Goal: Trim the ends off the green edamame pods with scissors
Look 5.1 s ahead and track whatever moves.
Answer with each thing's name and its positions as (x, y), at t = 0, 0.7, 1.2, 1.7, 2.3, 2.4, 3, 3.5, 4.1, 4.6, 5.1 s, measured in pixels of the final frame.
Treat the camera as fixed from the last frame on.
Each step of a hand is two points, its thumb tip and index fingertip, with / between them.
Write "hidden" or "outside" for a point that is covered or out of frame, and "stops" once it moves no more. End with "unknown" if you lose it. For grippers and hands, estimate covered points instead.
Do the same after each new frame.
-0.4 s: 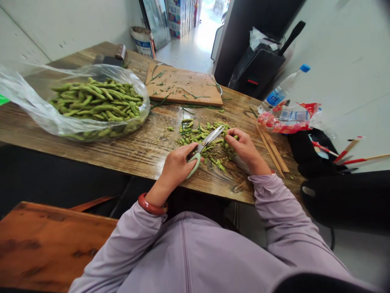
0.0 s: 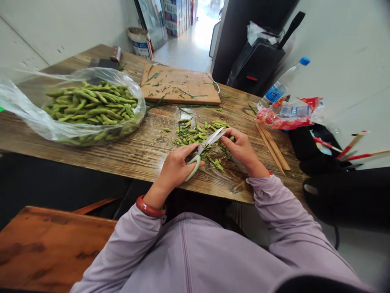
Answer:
right hand: (219, 138)/(220, 139) (217, 140)/(217, 141) (214, 141)/(215, 143) (213, 142)/(215, 145) (227, 129)/(230, 135) (228, 128)/(230, 135) (226, 130)/(229, 133) (219, 136)/(219, 137) (219, 136)/(217, 140) (217, 139)/(214, 143) (212, 143)/(211, 142)

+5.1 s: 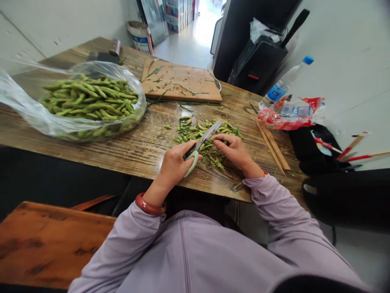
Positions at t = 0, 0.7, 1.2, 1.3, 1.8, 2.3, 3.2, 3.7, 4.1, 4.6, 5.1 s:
scissors with pale green handles: (198, 146) (197, 144) (196, 149) (198, 145) (192, 138) (191, 140) stops
small handful of green edamame pods: (224, 142) (201, 88) hidden hidden hidden hidden hidden hidden hidden hidden hidden
small handful of green edamame pods: hidden hidden hidden hidden hidden hidden (214, 120) (214, 126) (221, 128) (220, 133) (220, 134)
left hand: (199, 155)/(198, 143) (193, 155)/(194, 141) (194, 157)/(196, 143) (193, 157)/(195, 142) (190, 151)/(189, 137) stops
right hand: (213, 141)/(212, 140) (186, 58)/(190, 74) unknown

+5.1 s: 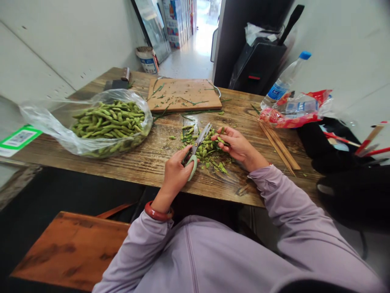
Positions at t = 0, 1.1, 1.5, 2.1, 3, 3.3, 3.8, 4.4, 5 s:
scissors with pale green handles: (194, 151) (179, 140) (197, 144) (199, 151) (200, 153) (201, 153) (199, 156) (198, 153) (196, 152)
small handful of green edamame pods: (221, 140) (222, 137) (229, 141) (219, 138) (220, 140) (223, 141) (222, 142) (219, 143) (223, 142)
left hand: (196, 159)/(193, 146) (186, 148)/(192, 142) (208, 156)/(207, 145) (196, 161)/(200, 148) (202, 165)/(200, 148) (203, 165)/(201, 149) (200, 164)/(200, 152) (199, 162)/(197, 150) (197, 161)/(195, 149)
right hand: (216, 135)/(219, 132) (219, 136)/(217, 130) (223, 135)/(222, 132) (216, 139)/(217, 141) (216, 142)/(214, 143) (217, 142)/(214, 144) (216, 143)/(214, 146) (215, 145)/(214, 145) (218, 139)/(221, 139)

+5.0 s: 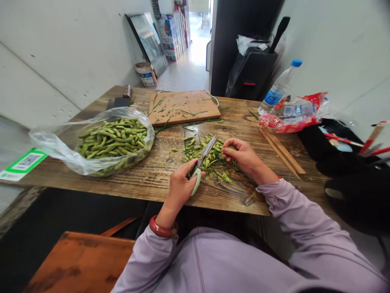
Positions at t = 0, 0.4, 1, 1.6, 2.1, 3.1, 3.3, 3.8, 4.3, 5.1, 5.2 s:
small handful of green edamame pods: (226, 151) (221, 154) (225, 149) (221, 150) (222, 151) (223, 154) (223, 153) (221, 154) (233, 145) (232, 138) (227, 136)
right hand: (221, 149)/(224, 148) (220, 157)/(217, 158) (222, 152)/(219, 143) (221, 148)/(221, 147) (220, 150)/(218, 152) (217, 155)/(219, 163) (218, 155)/(220, 163) (218, 156)/(218, 162) (233, 137)/(233, 141) (226, 132)/(224, 134) (223, 135)/(223, 137)

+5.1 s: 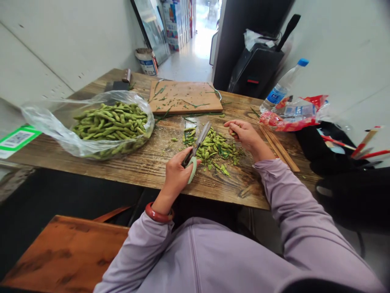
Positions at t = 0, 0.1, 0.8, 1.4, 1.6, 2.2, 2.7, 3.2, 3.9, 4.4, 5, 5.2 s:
small handful of green edamame pods: (233, 132) (227, 131) (242, 125) (227, 138) (226, 136) (223, 137) (221, 140) (221, 137) (221, 139) (221, 140) (224, 137) (226, 135)
right hand: (227, 126)/(225, 127) (223, 129)/(223, 131) (240, 114)/(238, 124) (223, 142)/(222, 142) (222, 139)/(222, 140) (219, 139)/(219, 142) (218, 144)/(217, 142) (215, 138)/(213, 141) (214, 141)/(214, 145) (212, 142)/(212, 147) (220, 134)/(222, 135) (224, 132)/(224, 132)

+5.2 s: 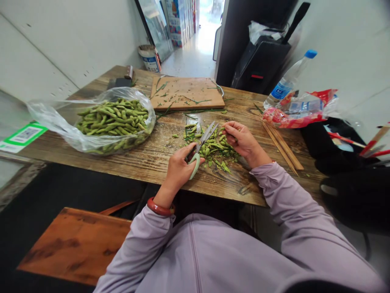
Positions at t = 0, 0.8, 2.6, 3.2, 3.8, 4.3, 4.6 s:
scissors with pale green handles: (197, 148) (200, 151) (179, 143) (180, 144) (182, 144) (187, 146) (190, 147)
small handful of green edamame pods: (226, 131) (221, 137) hidden hidden hidden hidden hidden
a few green edamame pods: hidden hidden hidden (198, 129) (217, 125) (222, 139) (231, 131)
left hand: (201, 158)/(198, 144) (203, 160)/(200, 146) (187, 150)/(183, 142) stops
right hand: (224, 127)/(225, 128) (212, 137)/(213, 144) (195, 113)/(199, 115) (198, 132)/(195, 130) (204, 129)/(209, 129) (217, 131)/(222, 137) (218, 129)/(219, 133)

